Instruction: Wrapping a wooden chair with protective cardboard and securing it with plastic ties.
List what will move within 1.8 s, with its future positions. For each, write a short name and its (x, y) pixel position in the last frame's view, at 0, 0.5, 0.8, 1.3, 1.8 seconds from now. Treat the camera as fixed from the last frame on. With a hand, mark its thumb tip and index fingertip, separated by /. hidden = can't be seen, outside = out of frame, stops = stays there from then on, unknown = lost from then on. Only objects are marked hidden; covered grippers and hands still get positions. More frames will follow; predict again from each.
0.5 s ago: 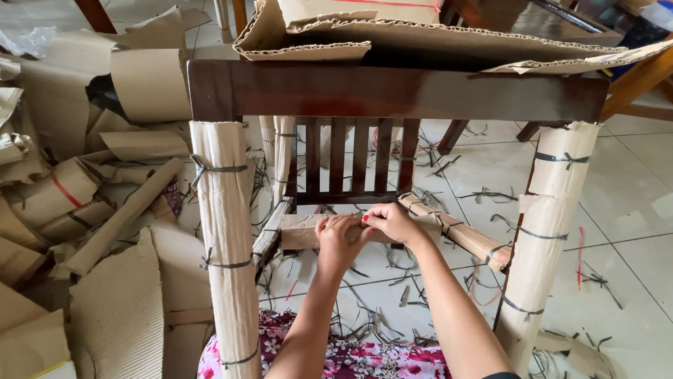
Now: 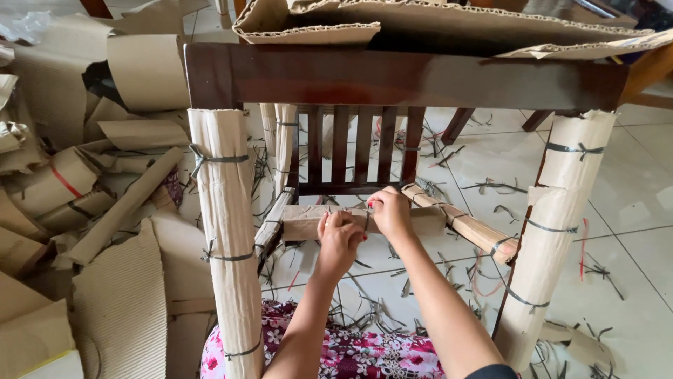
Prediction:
dark gray plastic tie: (367, 219) (377, 200) stops
left hand: (367, 234)/(363, 235) (369, 316)/(365, 302) (360, 350)/(358, 350) (363, 345)/(360, 346) (383, 368)/(385, 365)
right hand: (371, 205)/(369, 207) (390, 255)/(386, 255) (388, 297)/(386, 292) (372, 316)/(374, 303) (355, 289)/(352, 276)

